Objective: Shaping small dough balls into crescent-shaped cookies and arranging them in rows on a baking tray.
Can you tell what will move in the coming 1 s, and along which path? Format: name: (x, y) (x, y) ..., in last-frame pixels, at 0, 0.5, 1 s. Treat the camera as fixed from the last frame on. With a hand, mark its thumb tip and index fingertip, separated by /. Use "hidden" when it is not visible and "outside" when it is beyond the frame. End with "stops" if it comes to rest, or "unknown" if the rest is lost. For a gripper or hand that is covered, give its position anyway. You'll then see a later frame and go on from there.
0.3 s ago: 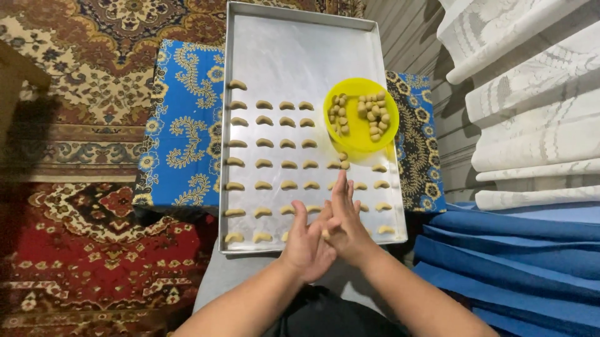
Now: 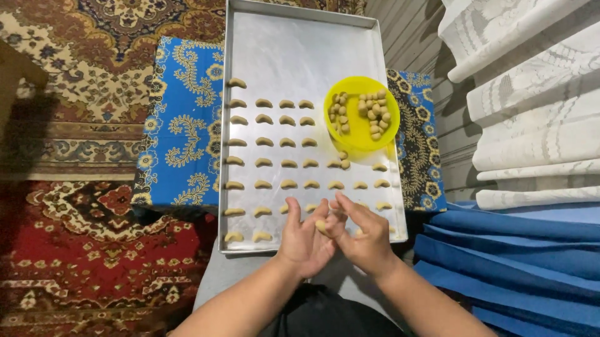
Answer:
left hand: (286, 199)/(332, 199) (287, 199)/(326, 194) (316, 198)/(316, 179)
right hand: (330, 225)/(338, 193) (322, 233)/(325, 210) (327, 237)/(322, 228)

